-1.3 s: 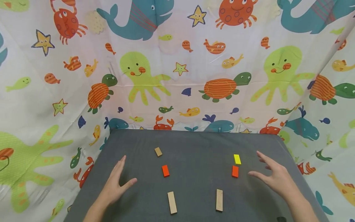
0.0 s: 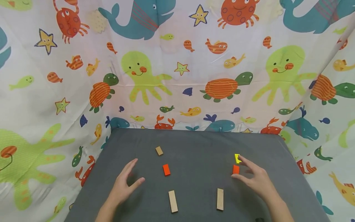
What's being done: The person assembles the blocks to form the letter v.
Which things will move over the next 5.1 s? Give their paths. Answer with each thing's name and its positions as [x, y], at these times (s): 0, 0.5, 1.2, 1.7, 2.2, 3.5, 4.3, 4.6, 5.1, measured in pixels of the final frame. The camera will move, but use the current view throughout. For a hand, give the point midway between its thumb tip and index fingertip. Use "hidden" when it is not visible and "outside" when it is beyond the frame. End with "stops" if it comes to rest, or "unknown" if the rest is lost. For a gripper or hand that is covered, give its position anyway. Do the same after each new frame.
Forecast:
long natural wooden block: [173, 201] [173, 201] [173, 201] [173, 201] [173, 201] [173, 201] [174, 191] [174, 187] [176, 184]
long natural wooden block: [220, 199] [220, 199] [220, 199] [220, 199] [220, 199] [219, 198] [214, 187] [213, 183] [209, 180]
left hand: [143, 167] [150, 170] [158, 176] [162, 179] [169, 187] [177, 200] [177, 188] [178, 185] [179, 182]
right hand: [235, 164] [230, 169] [225, 174] [218, 179] [218, 187] [216, 197] [212, 186] [211, 182] [207, 179]

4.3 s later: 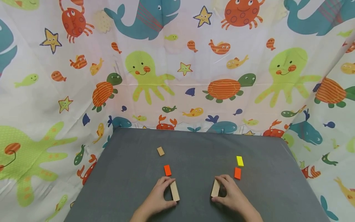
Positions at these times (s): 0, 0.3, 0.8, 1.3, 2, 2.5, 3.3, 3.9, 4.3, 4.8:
long natural wooden block: [175, 191] [175, 187] [177, 184] [180, 183] [185, 183] [187, 179] stops
long natural wooden block: [216, 188] [215, 184] [210, 181] [209, 180] [204, 180] [202, 179] stops
left hand: [178, 189] [179, 186] [180, 183] [183, 182] [188, 181] [190, 179] stops
right hand: [213, 187] [213, 183] [209, 180] [207, 178] [204, 178] [201, 177] [200, 179] stops

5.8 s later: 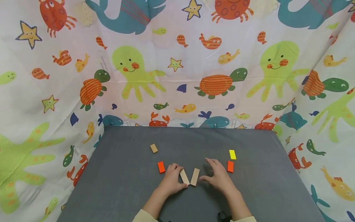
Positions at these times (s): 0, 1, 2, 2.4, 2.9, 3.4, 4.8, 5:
small red-orange block: [230, 166] [230, 166] [230, 166] [230, 166] [229, 167] [226, 166] [216, 163] [215, 162]
right hand: [203, 167] [224, 164] [230, 165] [230, 166] [229, 166] [226, 165] [216, 162] [215, 162]

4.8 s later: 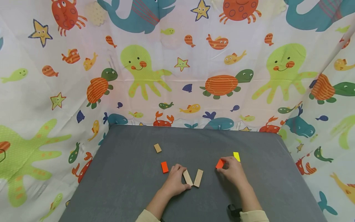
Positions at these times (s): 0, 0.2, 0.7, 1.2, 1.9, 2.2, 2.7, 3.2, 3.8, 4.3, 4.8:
small red-orange block: [220, 164] [219, 164] [216, 163] [213, 162] [208, 160] [207, 160] [206, 160] [202, 162] [202, 164] stops
right hand: [220, 164] [219, 163] [216, 163] [214, 162] [208, 159] [207, 159] [206, 159] [203, 161] [203, 163] stops

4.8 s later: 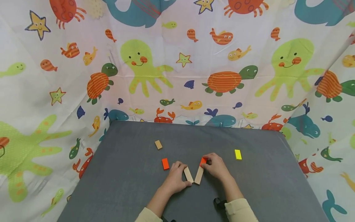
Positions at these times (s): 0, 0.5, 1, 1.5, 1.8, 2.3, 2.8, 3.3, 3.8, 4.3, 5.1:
right hand: [203, 161] [205, 158] [207, 154] [212, 152] [215, 151] [219, 151] [224, 152] [229, 153] [232, 154] [234, 155] [238, 154]

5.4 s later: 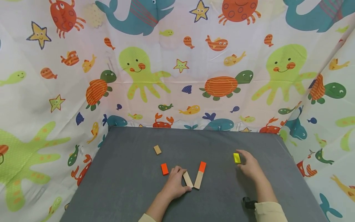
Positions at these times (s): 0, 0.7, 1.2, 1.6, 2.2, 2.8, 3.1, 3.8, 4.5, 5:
small yellow block: [237, 158] [237, 158] [237, 160] [237, 162] [236, 157] [234, 155] [231, 154] [226, 155] [222, 154] [218, 154]
right hand: [237, 157] [237, 157] [237, 160] [236, 161] [235, 157] [232, 155] [230, 154] [225, 154] [221, 154] [218, 154]

